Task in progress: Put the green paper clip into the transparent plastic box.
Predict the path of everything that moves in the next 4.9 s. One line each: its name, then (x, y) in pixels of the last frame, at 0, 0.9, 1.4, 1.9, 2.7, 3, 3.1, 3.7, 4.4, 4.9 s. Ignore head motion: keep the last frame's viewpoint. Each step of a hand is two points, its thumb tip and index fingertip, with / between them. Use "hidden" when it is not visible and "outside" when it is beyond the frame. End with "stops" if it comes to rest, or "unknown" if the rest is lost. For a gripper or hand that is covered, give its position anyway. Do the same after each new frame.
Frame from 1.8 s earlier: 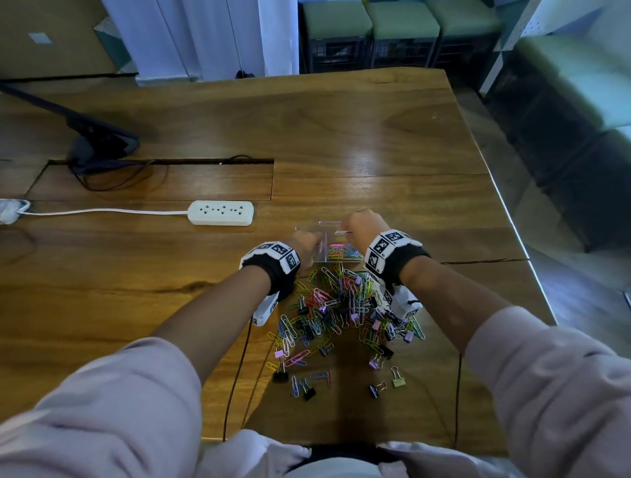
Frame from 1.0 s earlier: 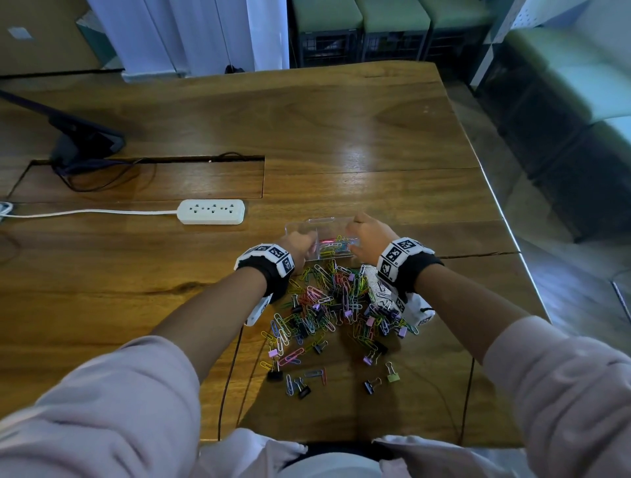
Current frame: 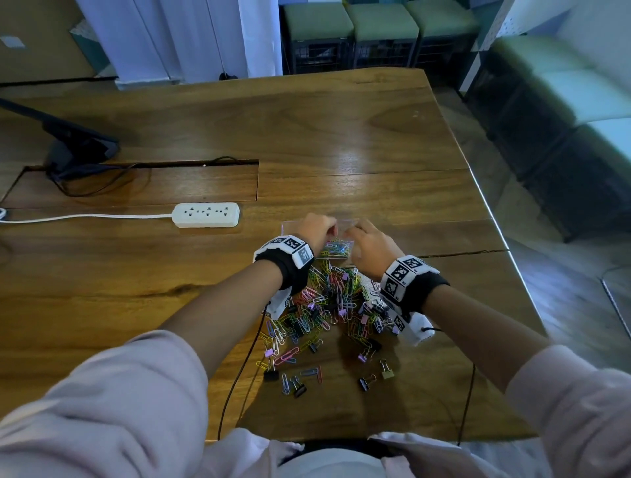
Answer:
pink paper clip: (287, 355) (289, 355) (292, 358) (293, 385) (306, 369) (309, 350) (311, 347) (297, 327) (317, 229) (331, 223)
blue paper clip: (310, 372) hidden hidden hidden (336, 293) (342, 241) (340, 236) (340, 241) (340, 248) (340, 248)
left hand: (325, 229)/(334, 231) (294, 366)/(294, 346) (291, 356)/(289, 351) (292, 391)/(295, 374) (305, 365)/(304, 360) (306, 349)/(306, 343) (303, 348)/(306, 340) (303, 331)/(307, 320) (310, 230)/(313, 227) (322, 220)/(327, 220)
right hand: (355, 252)/(344, 233) (328, 367)/(309, 362) (317, 373)/(309, 370) (321, 361)/(317, 358) (332, 297)/(334, 297) (340, 243)/(344, 242) (340, 237)/(344, 238) (335, 241)/(330, 232) (354, 344)/(357, 323) (345, 338)/(355, 315)

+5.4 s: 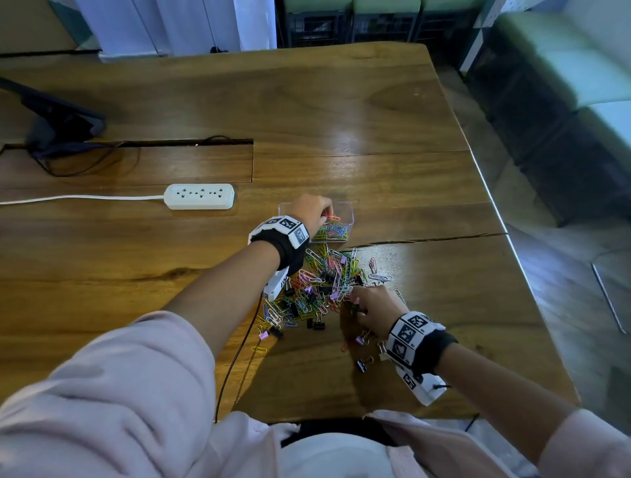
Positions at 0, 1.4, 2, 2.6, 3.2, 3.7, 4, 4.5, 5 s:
pink paper clip: (333, 218) (317, 231) stops
left hand: (324, 213)/(329, 212) (261, 350)/(259, 319) (259, 336)/(256, 334) (269, 320)/(279, 293) (281, 309)/(281, 291) (276, 304)/(276, 300) (275, 307)/(280, 296) (268, 313)/(272, 307) (271, 309)/(277, 299)
right hand: (359, 310)/(350, 298) (338, 205)/(335, 207) (336, 230)/(325, 218) (334, 284)/(321, 278) (315, 313)/(320, 291) (303, 319)/(301, 288) (296, 312)/(300, 287) (314, 295)/(309, 288) (317, 303)/(313, 294)

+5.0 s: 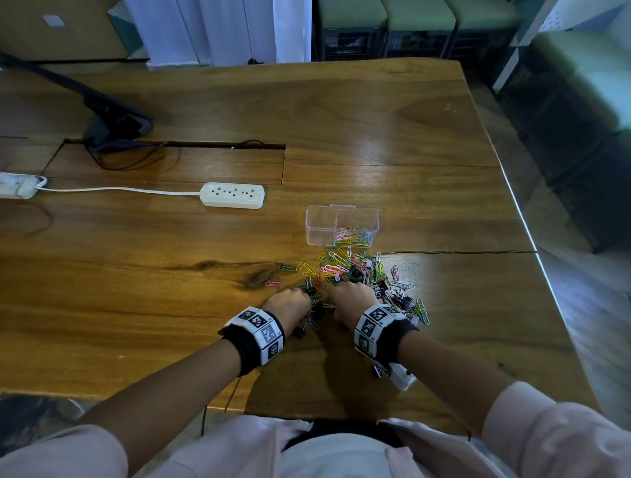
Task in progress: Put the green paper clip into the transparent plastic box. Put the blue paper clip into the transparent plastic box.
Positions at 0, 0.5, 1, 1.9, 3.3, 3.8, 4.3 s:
white paper clip: hidden (347, 291) (364, 218) hidden hidden hidden hidden
yellow paper clip: hidden hidden (295, 294) (358, 215) hidden hidden hidden
left hand: (293, 307)/(298, 298) (292, 302)/(294, 295) (294, 295)/(291, 297) (355, 217)/(353, 215) (328, 316)/(307, 305) (328, 318)/(320, 307) (327, 318)/(327, 316)
right hand: (338, 305)/(334, 296) (346, 298)/(342, 294) (363, 224)/(362, 217) (377, 245)/(366, 220) (378, 322)/(389, 321) (365, 321)/(373, 311) (372, 323)/(367, 318)

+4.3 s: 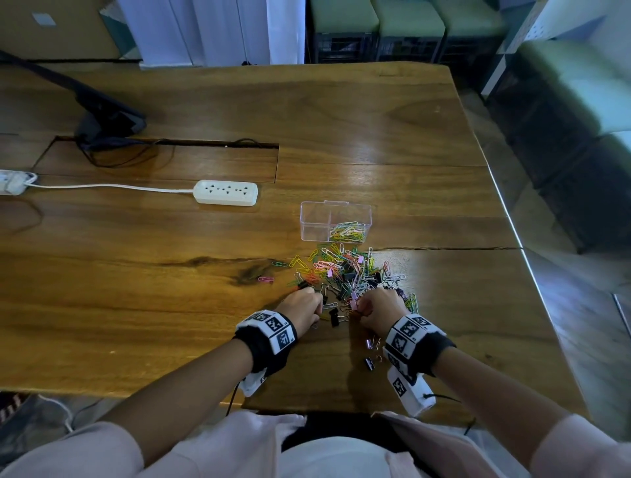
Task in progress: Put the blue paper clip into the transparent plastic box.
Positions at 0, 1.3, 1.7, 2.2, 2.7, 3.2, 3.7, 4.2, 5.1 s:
green paper clip: hidden (364, 233) (358, 207) (346, 220) (348, 221) (348, 221) hidden hidden hidden
yellow-green paper clip: hidden (315, 326) (316, 325) (316, 323) (318, 321) (333, 249) (342, 206) (346, 222) hidden
left hand: (320, 313)/(320, 310) (312, 318)/(313, 316) (312, 319)/(310, 317) (313, 318)/(315, 317) (313, 317)/(315, 317) (332, 244)/(333, 243) (333, 211)/(338, 213) (334, 218)/(343, 222) (328, 310)/(331, 299)
right hand: (364, 317)/(359, 312) (368, 236)/(370, 235) (370, 208)/(368, 208) (365, 223)/(354, 221) (375, 312)/(371, 316) (374, 321)/(370, 324) (375, 289)/(372, 286) (359, 304)/(368, 283) (379, 280)/(375, 277)

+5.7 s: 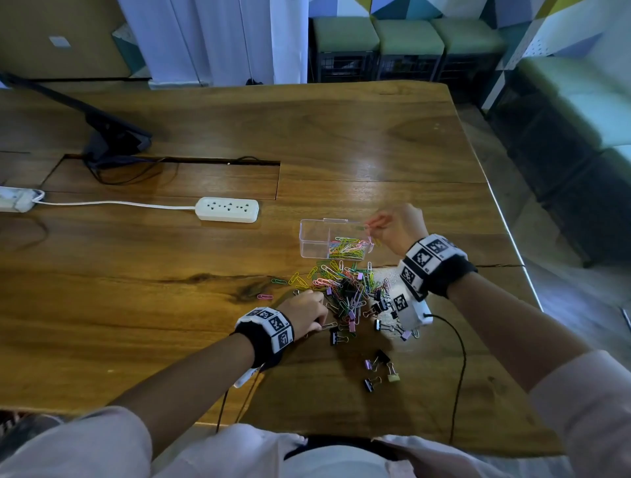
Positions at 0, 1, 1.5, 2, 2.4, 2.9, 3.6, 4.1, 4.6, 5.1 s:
light pink paper clip: (370, 229) (350, 239) (357, 242) (357, 242) hidden hidden hidden hidden hidden hidden
white paper clip: hidden hidden hidden hidden hidden hidden (359, 301) (363, 241) (340, 234) (342, 239)
left hand: (327, 324)/(322, 319) (303, 314)/(313, 297) (306, 312)/(309, 305) (308, 315)/(317, 302) (322, 317)/(313, 306) (310, 306)/(312, 295) (307, 300)/(310, 295) (307, 303)/(311, 299) stops
right hand: (365, 231)/(366, 226) (358, 239)/(342, 235) (363, 309)/(351, 294) (354, 310)/(346, 302) (352, 312)/(350, 304) (357, 315)/(354, 307) (360, 309)/(366, 305) (359, 245)/(363, 244) (355, 231)/(350, 233) (367, 253)/(353, 243)

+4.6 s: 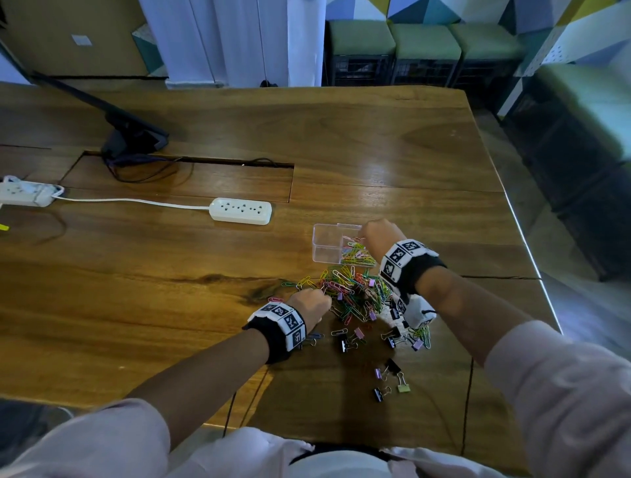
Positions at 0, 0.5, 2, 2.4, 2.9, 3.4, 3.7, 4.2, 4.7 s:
left hand: (317, 308)/(318, 306) (318, 304)/(316, 304) (347, 257)/(359, 253) (290, 331)/(303, 320) (295, 327)/(299, 321) (300, 324)/(303, 322) (303, 324)/(307, 322) (306, 328)/(313, 318) (311, 322)/(311, 322)
right hand: (369, 238)/(364, 239) (380, 260)/(366, 249) (371, 366)/(368, 367) (355, 330)/(349, 327) (341, 328)/(339, 329) (342, 329)/(341, 324) (347, 337)/(343, 325) (373, 253)/(372, 253) (372, 237)/(364, 241)

